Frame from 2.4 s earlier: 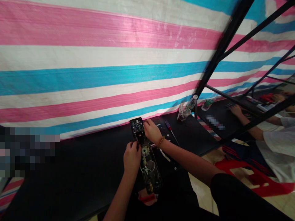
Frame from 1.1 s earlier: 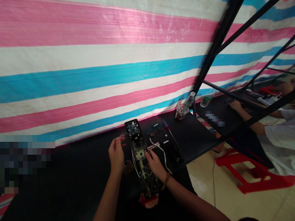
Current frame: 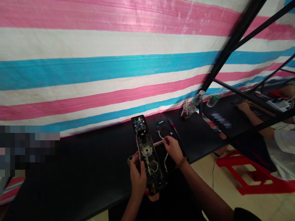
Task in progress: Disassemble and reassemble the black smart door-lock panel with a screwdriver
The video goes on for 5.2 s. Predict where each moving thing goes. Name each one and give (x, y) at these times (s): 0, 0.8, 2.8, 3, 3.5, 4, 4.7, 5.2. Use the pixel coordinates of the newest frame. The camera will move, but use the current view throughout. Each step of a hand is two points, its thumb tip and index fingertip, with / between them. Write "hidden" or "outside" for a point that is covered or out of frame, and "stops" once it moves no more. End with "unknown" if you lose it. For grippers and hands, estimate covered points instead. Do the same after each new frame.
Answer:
left hand: (141, 161)/(138, 155) (141, 161)/(139, 156) (143, 183)/(137, 157) (143, 183)/(134, 157) (140, 182)/(130, 158) (139, 170)/(131, 156) (138, 165)/(139, 154) (62, 153)/(59, 151)
right hand: (164, 141)/(163, 142) (159, 143)/(157, 140) (159, 154)/(154, 145) (160, 156)/(154, 146) (157, 154)/(153, 150) (154, 161)/(153, 147) (156, 158)/(152, 150) (154, 158)/(151, 151)

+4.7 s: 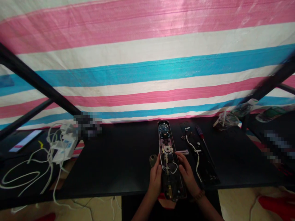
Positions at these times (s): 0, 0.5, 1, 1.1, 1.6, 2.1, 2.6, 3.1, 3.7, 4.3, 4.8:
left hand: (160, 164)/(161, 154) (106, 135)/(104, 133) (92, 127)/(89, 124) (97, 129)/(94, 126) (154, 162)/(155, 157) (164, 173)/(164, 163) (164, 172)/(163, 162) (162, 170)/(160, 160) (162, 173)/(160, 161) (162, 193)/(156, 158) (171, 200)/(159, 157)

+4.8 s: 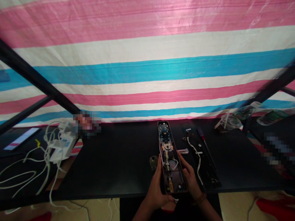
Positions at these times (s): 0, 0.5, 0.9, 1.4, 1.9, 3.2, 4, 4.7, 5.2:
left hand: (173, 204)/(160, 158) (167, 202)/(160, 159) (175, 195)/(162, 161) (167, 176)/(162, 159) (168, 174)/(163, 158) (168, 175)/(164, 158) (167, 175)/(164, 159) (166, 173)/(163, 158) (161, 174)/(161, 159)
right hand: (184, 169)/(177, 153) (182, 167)/(177, 153) (179, 163)/(177, 151) (180, 165)/(178, 153) (180, 166)/(178, 154) (160, 146)/(157, 143) (156, 145)/(152, 144) (178, 148)/(173, 143) (177, 151)/(174, 144)

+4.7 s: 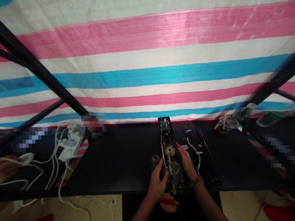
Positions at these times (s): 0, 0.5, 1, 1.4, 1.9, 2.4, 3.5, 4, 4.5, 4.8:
left hand: (167, 171)/(164, 157) (162, 171)/(162, 158) (171, 191)/(162, 160) (172, 185)/(162, 159) (171, 183)/(162, 160) (173, 187)/(163, 160) (176, 192)/(163, 158) stops

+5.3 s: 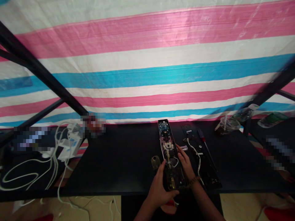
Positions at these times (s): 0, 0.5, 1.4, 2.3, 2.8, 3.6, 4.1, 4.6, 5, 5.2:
left hand: (174, 193)/(165, 161) (175, 193)/(164, 159) (177, 191)/(162, 158) (170, 188)/(163, 160) (170, 181)/(163, 160) (166, 173)/(163, 159) stops

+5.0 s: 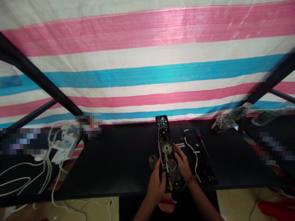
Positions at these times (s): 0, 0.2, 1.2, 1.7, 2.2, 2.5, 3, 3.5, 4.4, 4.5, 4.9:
left hand: (164, 172)/(161, 158) (164, 172)/(161, 158) (163, 172)/(162, 158) (163, 172)/(162, 158) (163, 172)/(161, 158) (164, 172)/(162, 158) (163, 171)/(161, 158) (162, 170)/(158, 156) (161, 178)/(160, 159) (162, 177)/(160, 158) (163, 171)/(161, 158)

